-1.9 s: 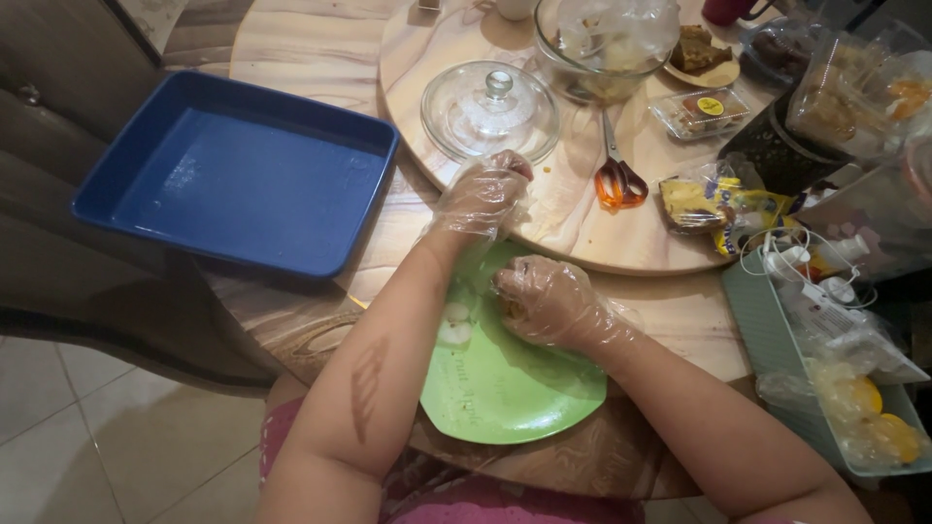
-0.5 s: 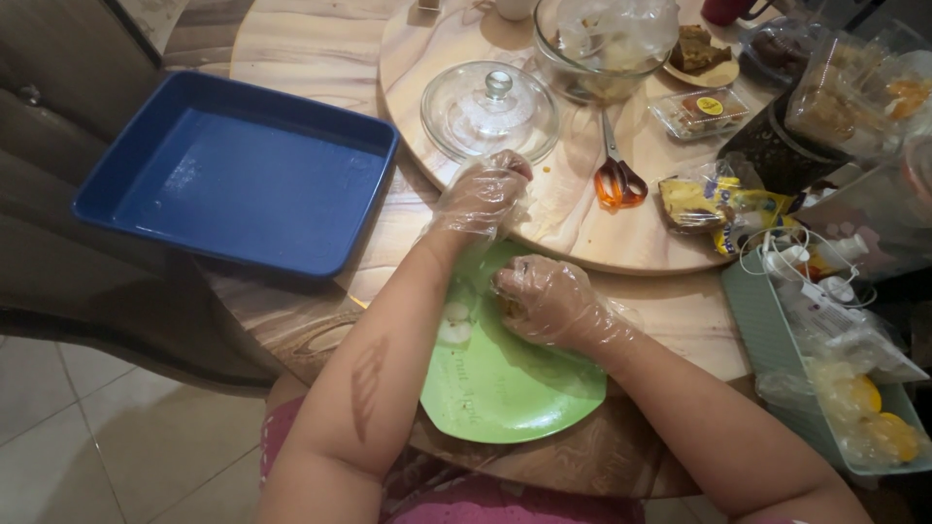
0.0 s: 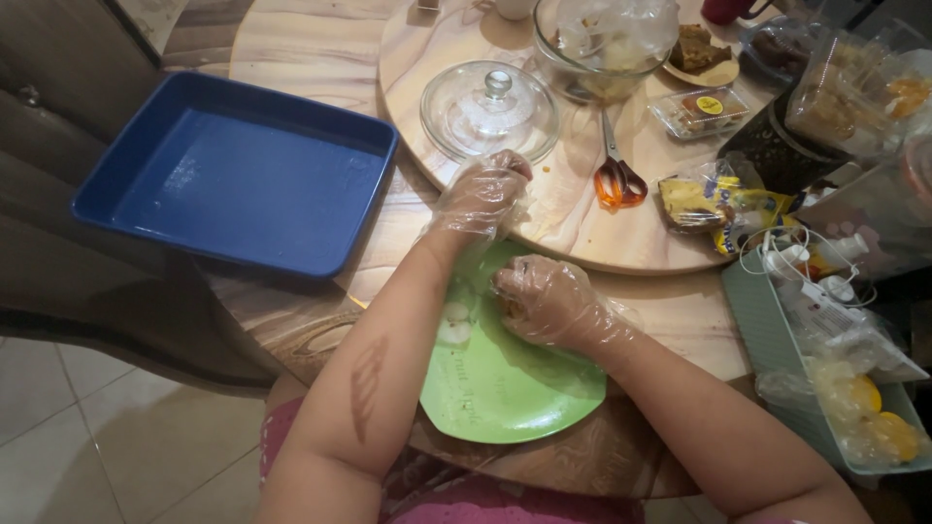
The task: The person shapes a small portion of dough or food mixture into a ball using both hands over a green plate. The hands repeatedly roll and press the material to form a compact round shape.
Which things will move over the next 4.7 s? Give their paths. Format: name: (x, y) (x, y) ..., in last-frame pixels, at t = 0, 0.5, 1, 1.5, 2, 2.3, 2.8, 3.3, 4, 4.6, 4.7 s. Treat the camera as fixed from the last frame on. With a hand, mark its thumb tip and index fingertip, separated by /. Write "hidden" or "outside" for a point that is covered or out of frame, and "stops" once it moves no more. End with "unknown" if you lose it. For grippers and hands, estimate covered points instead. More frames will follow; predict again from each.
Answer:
brown dough ball: (513, 306) (520, 293) (518, 300) (507, 291) (537, 268) (560, 236) (505, 210) (537, 225) (588, 247) hidden hidden
left hand: (518, 201)/(537, 187) (521, 196)/(535, 184) (521, 188)/(532, 177) (518, 193)/(527, 179) (523, 190)/(525, 180) (563, 180)/(561, 197) (525, 180)/(513, 175) (522, 158)/(534, 176) (580, 179)/(596, 155) (588, 180)/(637, 204) (577, 177)/(604, 191)
right hand: (503, 317)/(505, 291) (489, 291)/(501, 290) (497, 305)/(501, 284) (495, 299)/(507, 283) (514, 274)/(526, 259) (542, 249)/(558, 232) (561, 257)/(569, 217) (535, 262)/(565, 217) (573, 244)/(584, 223) (603, 246)/(592, 218) (547, 258)/(554, 213)

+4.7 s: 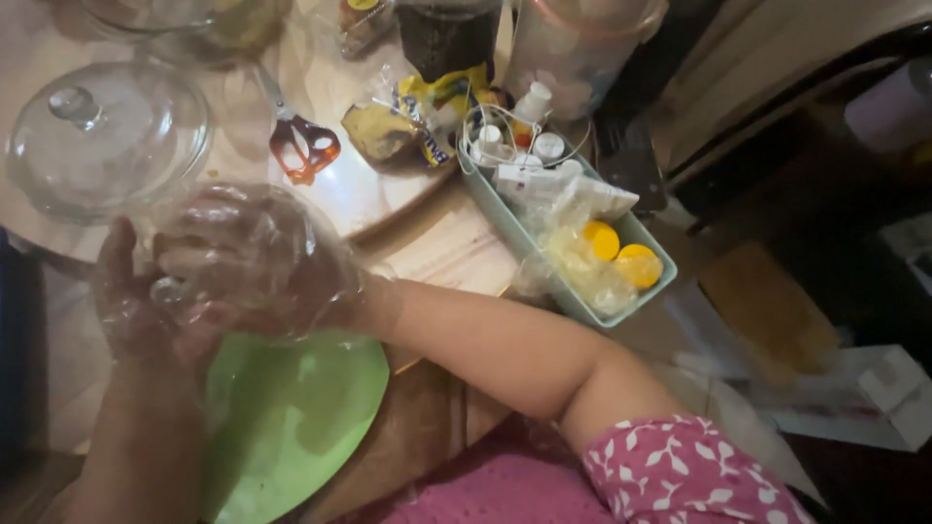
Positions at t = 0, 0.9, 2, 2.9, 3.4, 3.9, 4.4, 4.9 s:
brown dough ball: hidden hidden hidden (295, 298) (313, 236) (255, 316) stops
left hand: (126, 224)/(196, 211) (155, 240)/(225, 185) (149, 226)/(185, 222) (212, 260)/(266, 245) (229, 228)/(287, 226) outside/(93, 196) outside/(83, 235) outside
right hand: (194, 314)/(157, 266) (186, 350)/(169, 264) (177, 331)/(163, 293) (236, 298)/(230, 270) (220, 238)/(236, 250) (297, 180)/(296, 204) (174, 127)/(215, 55) (291, 254)/(251, 227)

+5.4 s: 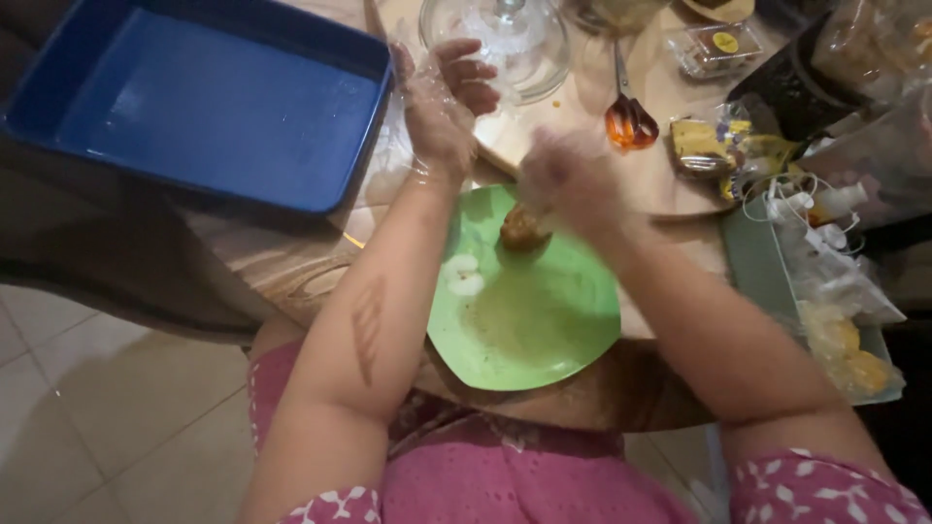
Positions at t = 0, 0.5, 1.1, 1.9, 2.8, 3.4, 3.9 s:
brown dough ball: (524, 229) (524, 229) (524, 229) (522, 241) (524, 233) (510, 255) (497, 253)
left hand: (390, 47)/(476, 45) (386, 51)/(476, 47) (394, 43)/(482, 46) (404, 41)/(488, 47) (421, 38)/(504, 52) (424, 36)/(509, 55) (427, 41)/(508, 63)
right hand: (552, 161)/(549, 149) (481, 197)/(503, 234) (770, 119)/(772, 142) (510, 259)/(498, 218) (535, 224)/(497, 212) (504, 259)/(502, 257) (480, 256)/(493, 256)

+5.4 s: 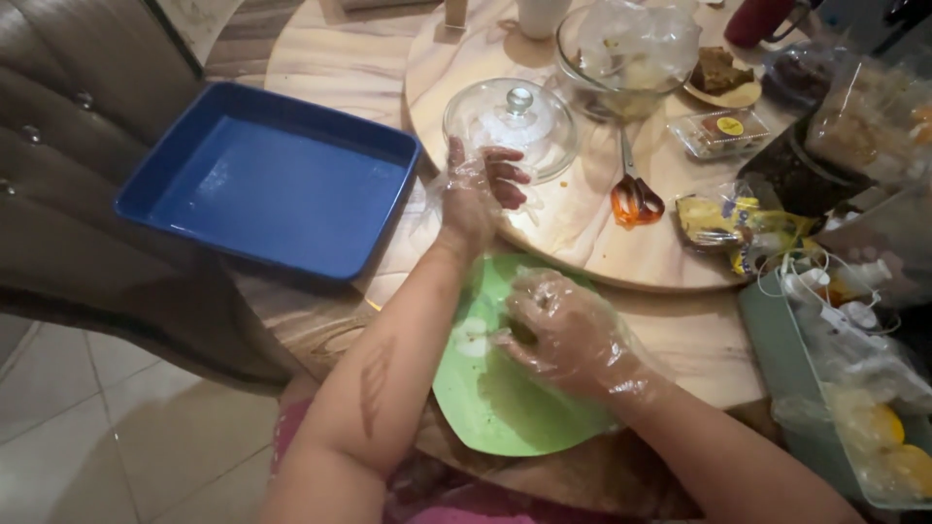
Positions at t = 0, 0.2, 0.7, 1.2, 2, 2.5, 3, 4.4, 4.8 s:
brown dough ball: (520, 330) (510, 332) (522, 297) (550, 277) (533, 305) (543, 285) (553, 282) (532, 298) (523, 306)
right hand: (500, 338)/(508, 314) (498, 338)/(503, 313) (500, 304)/(518, 299) (527, 275)/(524, 280) (517, 309)/(523, 306) (512, 284)/(516, 260) (516, 296)/(516, 272) (522, 287)/(537, 312) (525, 289)/(542, 315)

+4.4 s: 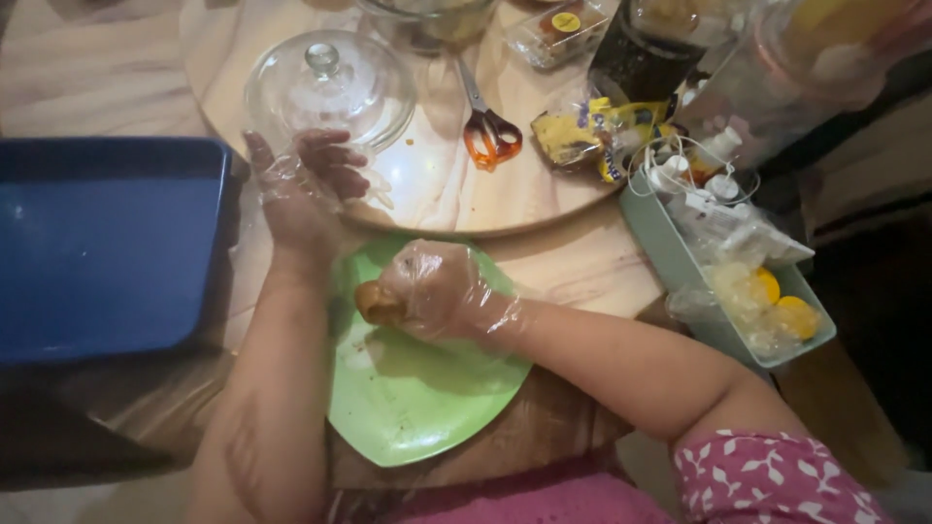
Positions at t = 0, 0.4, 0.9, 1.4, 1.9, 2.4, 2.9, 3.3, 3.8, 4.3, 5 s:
brown dough ball: (382, 303) (376, 313) (380, 302) (374, 289) (386, 287) (398, 293) (374, 316) (454, 286) stops
small piece of brown dough: hidden hidden hidden hidden hidden hidden hidden hidden (449, 269) (466, 222) (456, 229)
left hand: (240, 141)/(340, 139) (244, 140)/(343, 138) (251, 130)/(349, 135) (251, 139)/(343, 137) (256, 132)/(342, 136) stops
right hand: (377, 288)/(402, 309) (382, 287)/(412, 307) (377, 316)/(366, 278) (372, 320)/(378, 270) (388, 302)/(399, 283) (404, 282)/(404, 271) (377, 337)/(349, 295) (397, 347)/(367, 325) (414, 276)/(432, 271) (435, 224)/(457, 233) (430, 199)/(442, 186)

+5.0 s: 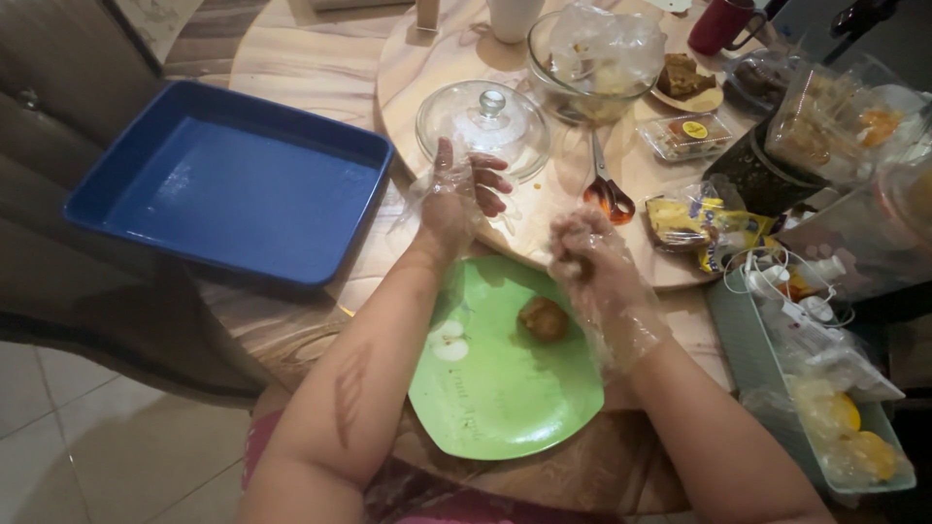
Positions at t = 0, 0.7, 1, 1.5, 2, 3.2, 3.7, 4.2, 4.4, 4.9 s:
small piece of brown dough: (578, 265) (585, 250) hidden hidden hidden hidden (574, 253) (519, 244) (501, 225) (492, 214)
left hand: (439, 141)/(501, 165) (481, 149)/(530, 170) (508, 165)/(548, 183) (536, 226)/(545, 209) (513, 244)/(537, 218) (507, 223)/(538, 222) (536, 222)/(547, 221) (541, 194)/(544, 214) (522, 176)/(516, 196) (506, 161)/(494, 195)
right hand: (565, 234)/(579, 226) (553, 232)/(566, 260) (570, 219)/(575, 246) (554, 228)/(564, 245) (555, 231)/(564, 242) (553, 232)/(559, 248) (565, 220)/(568, 224) (583, 225)/(576, 199) (559, 219)/(569, 198) (551, 235)/(545, 231)

